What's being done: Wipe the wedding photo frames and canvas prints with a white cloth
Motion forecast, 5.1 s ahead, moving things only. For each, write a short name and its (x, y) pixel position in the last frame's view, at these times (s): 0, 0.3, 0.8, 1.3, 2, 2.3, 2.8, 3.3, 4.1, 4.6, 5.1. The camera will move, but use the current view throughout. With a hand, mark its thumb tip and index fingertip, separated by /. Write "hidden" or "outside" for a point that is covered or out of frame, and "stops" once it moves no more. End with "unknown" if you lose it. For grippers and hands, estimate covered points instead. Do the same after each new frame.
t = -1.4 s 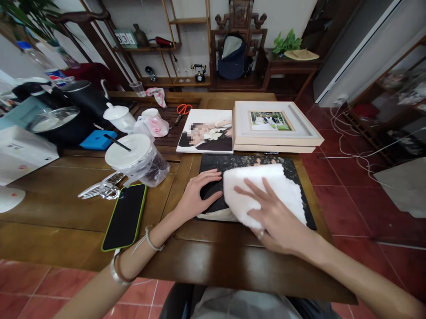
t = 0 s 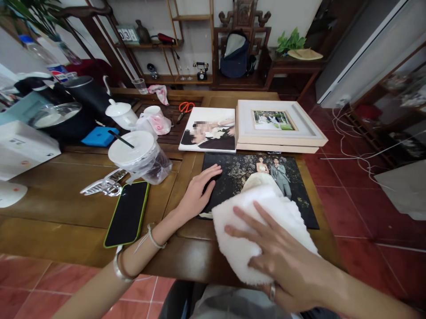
white cloth: (261, 232) (269, 192) (252, 186) (261, 235) (225, 161) (259, 165) (310, 193) (327, 155) (279, 236) (293, 176) (281, 210)
left hand: (215, 181)/(225, 172) (216, 181)/(226, 176) (214, 180)/(222, 164) (224, 192)/(226, 169) (225, 195)/(226, 190) (226, 194)/(229, 188) (226, 194)/(229, 185) (222, 187)/(226, 173) (222, 186)/(228, 176) (222, 186)/(227, 177) (222, 186)/(226, 170)
right hand: (267, 279)/(251, 273) (262, 218)/(258, 218) (239, 216)/(227, 206) (273, 267)/(265, 280) (225, 179)/(210, 173) (262, 184)/(249, 180) (326, 219)/(315, 215) (329, 185)/(325, 199) (282, 292)/(272, 282) (277, 189)/(278, 194) (289, 251)/(267, 248)

